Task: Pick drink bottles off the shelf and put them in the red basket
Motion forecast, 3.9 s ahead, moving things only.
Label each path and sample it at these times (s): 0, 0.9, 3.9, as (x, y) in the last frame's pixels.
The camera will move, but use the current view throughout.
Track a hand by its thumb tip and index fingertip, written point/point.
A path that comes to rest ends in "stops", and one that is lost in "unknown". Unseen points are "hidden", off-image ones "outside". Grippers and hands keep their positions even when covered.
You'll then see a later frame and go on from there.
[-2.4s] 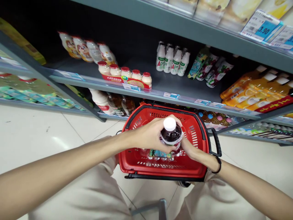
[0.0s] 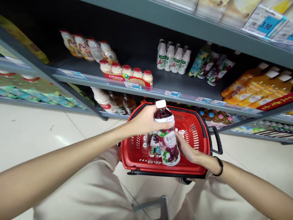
grape juice bottle with white cap: (167, 136) (170, 115) (185, 142)
left hand: (174, 126)/(170, 118) (165, 101)/(162, 102) (173, 116)/(170, 116)
right hand: (173, 130)/(162, 132) (181, 132)/(188, 117) (174, 187)/(176, 190)

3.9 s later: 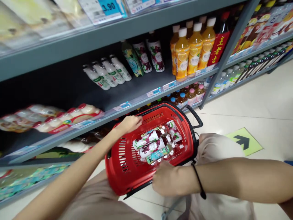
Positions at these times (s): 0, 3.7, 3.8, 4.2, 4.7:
grape juice bottle with white cap: (156, 54) (146, 69) (145, 71) (137, 109) (121, 146)
red shopping basket: (150, 149) (147, 151) (147, 151) (137, 157) (135, 154)
left hand: (141, 121)/(140, 123) (117, 138)/(116, 140) (117, 139)/(116, 141) (113, 134)/(117, 138) (117, 153)/(117, 138)
right hand: (159, 188)/(162, 189) (139, 70)/(147, 64) (138, 72)/(147, 68) (131, 100)/(136, 105) (123, 161)/(119, 139)

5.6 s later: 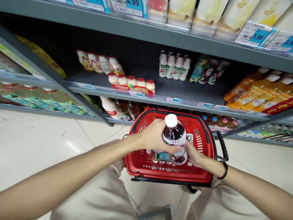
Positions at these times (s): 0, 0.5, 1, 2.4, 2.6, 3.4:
left hand: (180, 149)/(180, 131) (178, 154)/(183, 131) (180, 148)/(181, 125) (180, 156)/(181, 132) (180, 158)/(182, 133) (179, 160)/(186, 132)

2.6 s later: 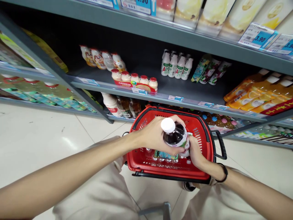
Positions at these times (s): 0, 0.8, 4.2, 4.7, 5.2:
grape juice bottle with white cap: (176, 136) (178, 137) (192, 166) (192, 165) (185, 161)
left hand: (183, 152)/(184, 129) (182, 154)/(188, 128) (201, 181)/(193, 155) (201, 172)/(196, 157) (192, 151)/(193, 153)
right hand: (186, 137)/(189, 144) (194, 125)/(187, 125) unknown

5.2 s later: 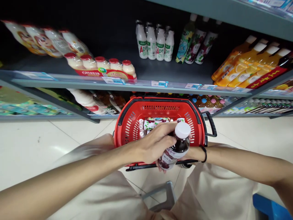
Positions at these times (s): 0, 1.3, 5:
grape juice bottle with white cap: (174, 149) (171, 147) (171, 139)
left hand: (178, 140)/(181, 141) (171, 139)/(185, 139) (162, 115)/(164, 116)
right hand: (155, 140)/(153, 159) (154, 144)/(151, 161) (162, 141)/(159, 152)

